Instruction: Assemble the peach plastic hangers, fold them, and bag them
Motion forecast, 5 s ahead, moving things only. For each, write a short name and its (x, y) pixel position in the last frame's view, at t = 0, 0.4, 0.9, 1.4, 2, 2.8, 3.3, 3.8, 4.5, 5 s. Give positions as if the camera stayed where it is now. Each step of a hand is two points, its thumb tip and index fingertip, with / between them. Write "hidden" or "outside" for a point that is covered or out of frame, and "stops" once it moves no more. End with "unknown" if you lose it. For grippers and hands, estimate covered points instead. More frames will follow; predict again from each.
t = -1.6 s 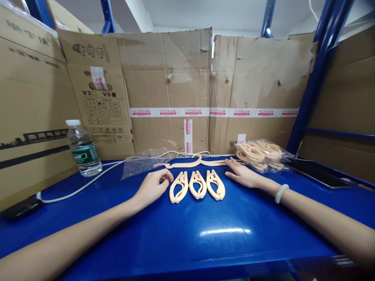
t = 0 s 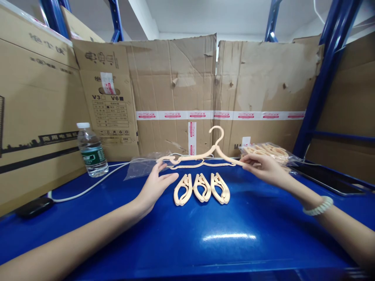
peach folding plastic hanger: (215, 148) (203, 162) (202, 166) (199, 163) (205, 167) (203, 194) (206, 192) (207, 189) (236, 178) (236, 185)
left hand: (177, 173)/(167, 159) (185, 183)/(182, 164) (181, 182)/(183, 172) (181, 179)/(182, 171) (183, 177)/(175, 163) (192, 186)/(181, 180) (200, 202)/(202, 186) (198, 202)/(203, 185) (194, 203)/(203, 195) (191, 196)/(198, 198)
right hand: (242, 165)/(240, 165) (233, 177)/(230, 177) (238, 173)/(231, 174) (236, 171)/(228, 165) (237, 168)/(231, 162) (225, 203)/(211, 190) (227, 209)/(208, 186) (228, 210)/(210, 186) (231, 177)/(231, 176) (236, 198)/(227, 179)

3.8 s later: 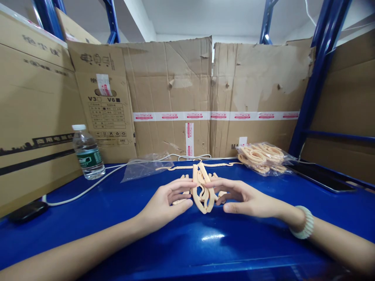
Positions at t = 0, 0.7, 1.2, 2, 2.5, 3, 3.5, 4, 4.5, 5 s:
peach folding plastic hanger: (203, 190) (233, 178) (233, 185) stops
peach folding plastic hanger: (201, 164) (201, 164) (201, 164) (201, 164) (201, 164) (201, 164) (201, 164) (201, 164) (204, 152) (204, 152)
left hand: (194, 202)/(199, 186) (191, 203)/(199, 195) (188, 197)/(194, 199) (185, 194)/(190, 195) (185, 190)/(188, 193) (184, 190)/(187, 194) (182, 188)/(187, 192) (180, 184)/(184, 185) (176, 179)/(179, 174) (171, 166)/(167, 162)
right hand: (224, 210)/(206, 186) (227, 177)/(228, 176) (232, 198)/(224, 179) (238, 204)/(225, 177) (237, 204)/(224, 178) (237, 205)/(225, 177) (233, 165)/(230, 159) (222, 167)/(221, 166) (236, 159)/(237, 159) (236, 170)/(241, 172)

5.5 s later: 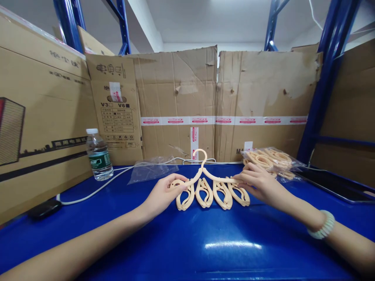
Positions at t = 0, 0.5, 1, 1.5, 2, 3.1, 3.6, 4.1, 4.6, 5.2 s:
peach folding plastic hanger: (185, 197) (185, 197) (185, 197) (185, 197) (185, 197) (185, 197) (185, 197) (185, 197) (185, 197) (184, 189)
peach folding plastic hanger: (240, 193) (240, 193) (240, 193) (240, 193) (240, 193) (240, 193) (240, 193) (240, 193) (240, 193) (233, 187)
peach folding plastic hanger: (202, 169) (201, 167) (213, 188) (204, 201) (208, 198) (209, 198) (211, 203) (256, 181) (259, 194) (251, 187)
left hand: (189, 184)/(189, 181) (189, 183)/(189, 182) (186, 184)/(181, 173) (197, 195)/(193, 188) (198, 200)/(198, 193) (187, 222)/(210, 194) (183, 229)/(209, 208) (184, 213)/(199, 199) (190, 212)/(200, 196) (218, 222)/(212, 193)
right hand: (237, 185)/(233, 181) (240, 181)/(230, 169) (239, 175)/(233, 175) (229, 209)/(223, 199) (229, 214)/(211, 191) (229, 218)/(213, 200) (230, 215)/(214, 202) (249, 173)/(253, 181) (257, 190)/(252, 187) (225, 216)/(215, 190)

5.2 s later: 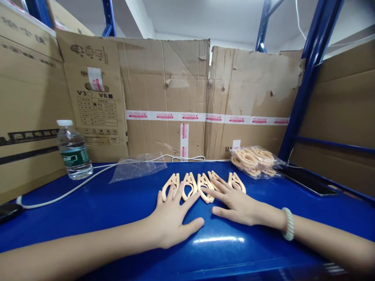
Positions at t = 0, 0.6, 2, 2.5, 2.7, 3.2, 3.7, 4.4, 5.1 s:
peach folding plastic hanger: (171, 188) (167, 170) stops
peach folding plastic hanger: (189, 187) (181, 168) stops
peach folding plastic hanger: (205, 188) (194, 169) stops
peach folding plastic hanger: (220, 184) (205, 167) stops
peach folding plastic hanger: (237, 184) (218, 167) stops
clear plastic bag: (137, 168) (137, 168) (204, 194) (201, 198) (202, 201) (202, 206) stops
left hand: (203, 220)/(200, 191) (189, 186)/(189, 171) (187, 204)/(192, 205) (179, 211)/(187, 222) (179, 213)/(189, 221) (177, 218)/(181, 228) (176, 221)/(178, 232) (174, 222)/(175, 235) (171, 220)/(176, 231)
right hand: (211, 213)/(202, 188) (197, 179)/(194, 166) (216, 170)/(212, 163) (222, 183)/(209, 170) (224, 188)/(208, 175) (207, 197)/(198, 191) (211, 179)/(204, 180) (214, 177)/(212, 178) (223, 167)/(218, 168)

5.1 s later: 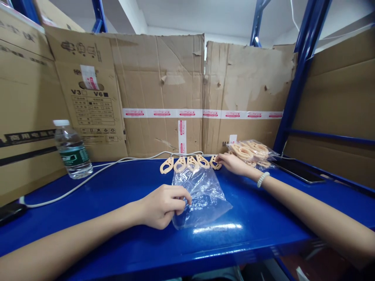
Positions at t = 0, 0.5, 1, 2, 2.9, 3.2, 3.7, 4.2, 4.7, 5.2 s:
peach folding plastic hanger: (203, 162) (203, 162) (203, 162) (203, 162) (203, 162) (203, 162) (203, 162) (216, 166) (212, 162) (193, 195)
peach folding plastic hanger: (216, 162) (216, 163) (218, 167) (202, 195) (206, 181) stops
left hand: (172, 210)/(177, 219) (189, 207)/(196, 210) (185, 210)/(196, 209) (182, 211)/(196, 207) (182, 211)/(197, 209) (184, 212)/(201, 204) (184, 211)/(202, 203) (185, 211)/(202, 204) (185, 212)/(199, 196) (185, 207)/(200, 193)
right hand: (220, 161)/(216, 162) (227, 164)/(211, 161) (225, 168)/(214, 166) (213, 210)/(210, 209) (216, 164)/(210, 161) (214, 165)/(203, 159) (206, 164)/(197, 159) (226, 167)/(225, 170) (223, 152)/(222, 148) (203, 207)/(200, 211)

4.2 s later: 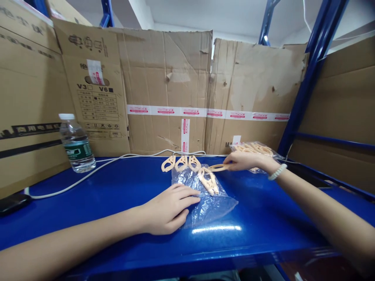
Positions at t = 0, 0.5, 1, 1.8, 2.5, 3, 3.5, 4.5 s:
peach folding plastic hanger: (195, 163) (195, 163) (195, 163) (195, 163) (204, 159) (210, 157) (217, 191) (197, 184)
peach folding plastic hanger: (219, 167) (217, 162) (196, 196) (181, 183) stops
clear plastic bag: (203, 197) (203, 199) (201, 198) (205, 199) (205, 199) (206, 200) (205, 203) (200, 204)
left hand: (186, 211)/(203, 204) (186, 212)/(201, 196) (186, 206)/(202, 194) (185, 205)/(203, 193) (185, 208)/(204, 196) (186, 206)/(205, 196) (182, 198)/(200, 196) (183, 196)/(201, 189)
right hand: (229, 169)/(227, 171) (228, 153)/(227, 148) (205, 208)/(202, 212) (219, 170)/(207, 168) unknown

